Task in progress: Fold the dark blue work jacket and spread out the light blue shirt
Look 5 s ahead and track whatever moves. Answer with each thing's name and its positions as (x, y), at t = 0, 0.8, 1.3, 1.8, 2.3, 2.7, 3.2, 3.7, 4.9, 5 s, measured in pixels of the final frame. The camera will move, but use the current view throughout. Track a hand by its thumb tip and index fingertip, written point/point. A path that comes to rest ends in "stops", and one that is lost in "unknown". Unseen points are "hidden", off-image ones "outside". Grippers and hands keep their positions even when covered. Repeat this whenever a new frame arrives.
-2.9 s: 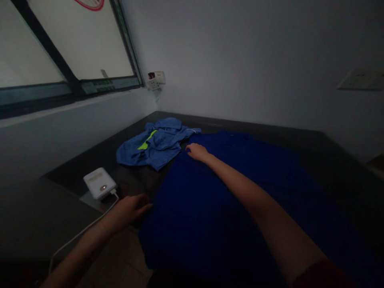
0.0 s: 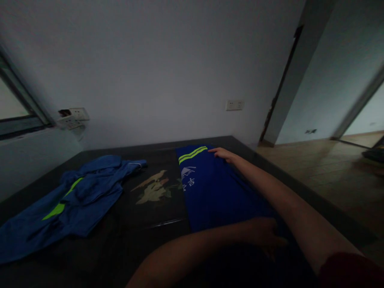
dark blue work jacket: (222, 204) (229, 210) (226, 209) (223, 206) (217, 199) (218, 200) (220, 202) (219, 206) (225, 202) (223, 200)
left hand: (290, 251)/(280, 248) (202, 167)/(206, 167) (208, 166)/(209, 161) (218, 151)/(220, 148) (219, 153)/(218, 152) (219, 148)/(219, 148) (220, 154)/(224, 152) (227, 165)/(226, 162) (184, 152)/(184, 153) (186, 151)/(185, 153)
right hand: (216, 158)/(207, 152) (224, 160)/(222, 153) (231, 162)/(225, 154) (237, 172)/(235, 165) (237, 175)/(238, 167) (240, 171)/(239, 166) (241, 179)/(239, 171) (243, 173)/(243, 170) (225, 162)/(222, 160) (218, 158)/(216, 156)

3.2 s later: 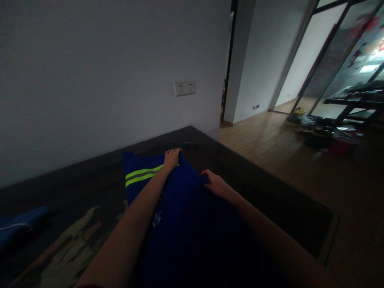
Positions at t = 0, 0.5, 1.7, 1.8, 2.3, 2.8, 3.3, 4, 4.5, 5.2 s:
dark blue work jacket: (187, 220) (186, 229) (191, 224) (188, 220) (177, 207) (178, 214) stops
left hand: (178, 155)/(182, 151) (187, 170)/(185, 165) (123, 168)/(125, 169) (125, 165)/(128, 167) (125, 163)/(123, 160) (122, 158)/(124, 159) (131, 160)/(130, 159) (136, 156)/(131, 157) (136, 154)/(135, 154) (143, 162)/(141, 159)
right hand: (205, 186)/(201, 175) (205, 178)/(206, 173) (179, 173)/(175, 170) (171, 168)/(169, 164) (168, 164)/(170, 158) stops

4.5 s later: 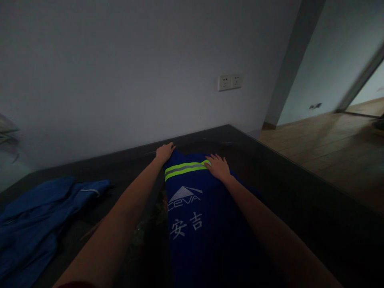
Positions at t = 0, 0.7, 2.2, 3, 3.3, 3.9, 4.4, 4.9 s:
left hand: (175, 148)/(174, 148) (181, 157)/(179, 154) (188, 175)/(191, 165) (188, 169)/(184, 162) (183, 160)/(180, 153) (167, 151)/(161, 154) (168, 151)/(170, 148) (169, 153)/(171, 149)

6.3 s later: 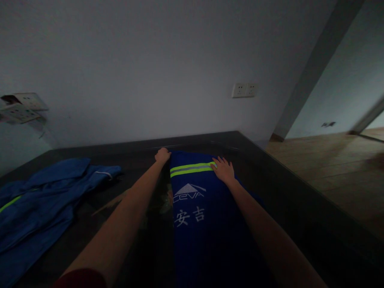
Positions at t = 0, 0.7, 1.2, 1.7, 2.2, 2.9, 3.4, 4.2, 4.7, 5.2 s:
dark blue work jacket: (210, 216) (218, 222) (221, 227) (201, 211) (199, 215) (207, 229) (210, 253) outside outside outside
left hand: (171, 153)/(169, 154) (177, 166)/(172, 171) (173, 170)/(171, 172) (162, 160)/(160, 161) (157, 157)/(157, 153) (187, 189)/(186, 176) (185, 197)/(188, 189) outside unknown
right hand: (211, 164)/(213, 159) (229, 161)/(227, 159) (226, 170)/(229, 170) (214, 167)/(215, 163) (214, 165)/(213, 158) (208, 180)/(207, 171) (217, 180)/(212, 174) outside/(251, 265) unknown

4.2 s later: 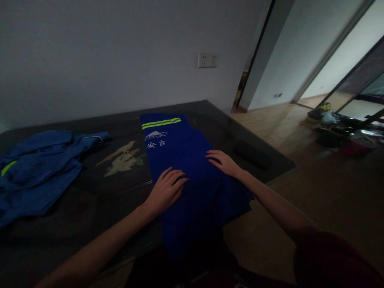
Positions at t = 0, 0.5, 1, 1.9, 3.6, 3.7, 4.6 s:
dark blue work jacket: (191, 174) (184, 171) (179, 169) (179, 168) (183, 182) (184, 175) (184, 175)
left hand: (182, 186)/(188, 180) (224, 229)/(229, 217) (230, 207)/(238, 201) (240, 204)/(243, 199) unknown
right hand: (209, 161)/(205, 158) (249, 196)/(242, 193) (253, 197)/(240, 193) (258, 190)/(253, 193) (239, 201)/(240, 203) (242, 193)/(242, 196) (207, 179)/(203, 165)

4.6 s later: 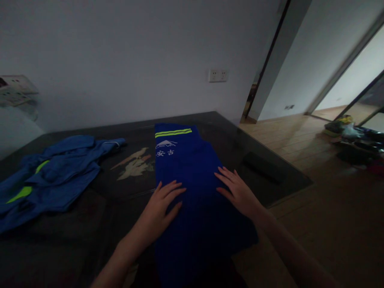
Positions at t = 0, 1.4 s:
left hand: (179, 201)/(186, 189) (174, 154)/(178, 148)
right hand: (215, 189)/(212, 175) (193, 149)/(190, 143)

